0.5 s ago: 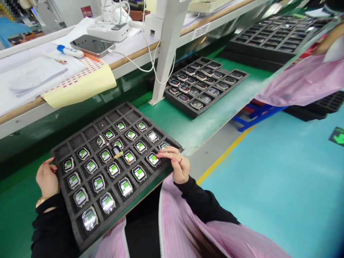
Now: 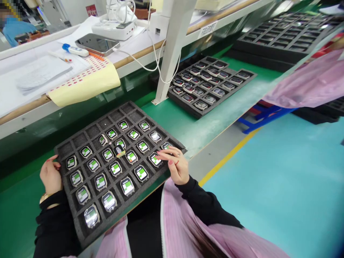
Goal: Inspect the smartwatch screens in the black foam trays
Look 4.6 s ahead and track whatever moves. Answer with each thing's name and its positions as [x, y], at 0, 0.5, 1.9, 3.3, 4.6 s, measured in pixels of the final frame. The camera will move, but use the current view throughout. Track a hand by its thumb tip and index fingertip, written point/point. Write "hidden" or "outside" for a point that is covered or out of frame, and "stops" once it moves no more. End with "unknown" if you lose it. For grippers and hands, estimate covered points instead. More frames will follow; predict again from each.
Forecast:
black foam tray of green-screen smartwatches: hidden [113, 169] [116, 168] [117, 170] [119, 162]
square smartwatch: [103, 140] [103, 140] [103, 140] [97, 146] [97, 146]
right hand: [170, 160]/[156, 155] [174, 157]/[166, 149] [157, 98]/[150, 99] [100, 151]/[94, 138] [134, 98]/[130, 97]

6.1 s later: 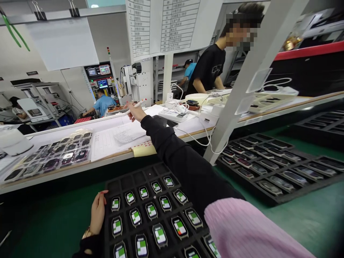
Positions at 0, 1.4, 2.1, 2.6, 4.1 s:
white pen with orange tip: [134, 107] [140, 112] stops
right hand: [122, 102]/[127, 113] [133, 122]/[135, 122] [133, 122]/[136, 122] [135, 121]/[137, 121] [135, 116]/[137, 119]

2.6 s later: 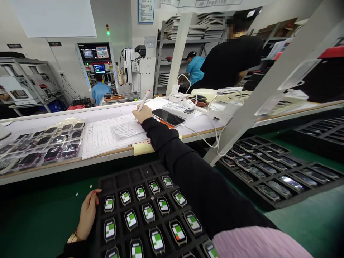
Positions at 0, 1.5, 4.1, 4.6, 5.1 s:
black foam tray of green-screen smartwatches: [149, 219] [149, 218] [191, 229] stops
notched black foam tray of smartwatches: [274, 169] [274, 169] [330, 184] outside outside
white pen with orange tip: [144, 101] [144, 103] [150, 119] stops
left hand: [96, 191]/[100, 191] [96, 190]/[101, 191] [300, 198]/[274, 194] outside outside
right hand: [135, 112]/[138, 112] [136, 106]/[137, 110] outside outside outside

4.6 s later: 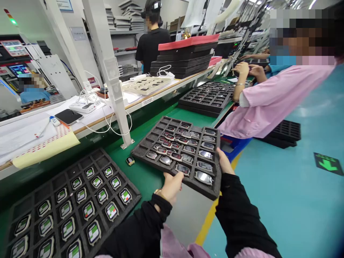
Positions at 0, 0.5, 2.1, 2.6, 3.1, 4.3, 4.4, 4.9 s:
notched black foam tray of smartwatches: [180, 152] [174, 175] [81, 219] [63, 209] hidden [83, 202] stops
smartwatch with gold strip: [130, 161] [130, 161] [130, 161] [130, 161] [130, 161] [59, 214] [56, 212] [43, 216]
left hand: [183, 174]/[173, 171] [160, 203]/[156, 185] outside unknown
right hand: [216, 149]/[206, 150] [219, 168]/[207, 162] [140, 187]/[141, 181] [119, 178]/[120, 171] [127, 170]/[129, 161] [57, 222]/[46, 206] [52, 224]/[43, 208] [47, 212]/[36, 198]

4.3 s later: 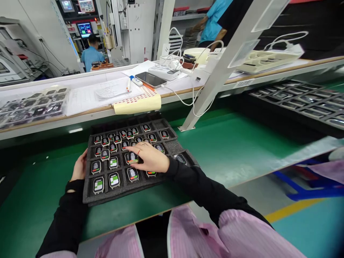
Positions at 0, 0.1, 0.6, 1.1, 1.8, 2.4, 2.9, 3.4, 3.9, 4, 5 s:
smartwatch with gold strip: [133, 158] [128, 156] [121, 152] stops
square smartwatch: [111, 137] [111, 137] [111, 137] [111, 137] [111, 137] [111, 137] [111, 137] [111, 137] hidden hidden [108, 130]
left hand: [87, 154]/[90, 147] [88, 153]/[91, 147] [90, 153]/[92, 148] [90, 155]/[91, 150] [100, 151]/[92, 138] [98, 147]/[91, 138] [95, 141]/[90, 136] [95, 140]/[91, 137] [90, 140]/[94, 137] stops
right hand: [131, 163]/[125, 148] [126, 162]/[121, 148] [125, 152]/[119, 139] [119, 162]/[112, 148] [117, 154]/[105, 138] [117, 152]/[103, 136] [118, 146]/[105, 130] [121, 142]/[110, 126] [114, 149]/[102, 132] [113, 149]/[101, 135] [110, 129]/[107, 123]

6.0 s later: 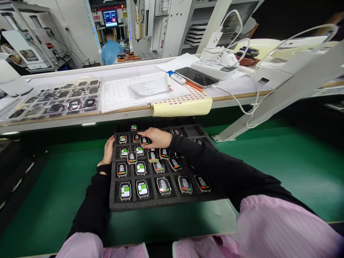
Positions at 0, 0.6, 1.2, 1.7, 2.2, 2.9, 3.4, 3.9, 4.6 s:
square smartwatch: [145, 140] [147, 126] stops
square smartwatch: hidden [158, 137] [158, 137] [158, 137] [158, 137] [158, 137] [158, 137] [158, 137] [162, 121]
right hand: [143, 147]/[137, 134] [155, 128]/[145, 119] [149, 142]/[134, 125] [149, 146]/[135, 130] [149, 141]/[134, 128] [145, 141]/[133, 132] [166, 134]/[152, 125] [174, 144]/[159, 138] [161, 125]/[157, 118]

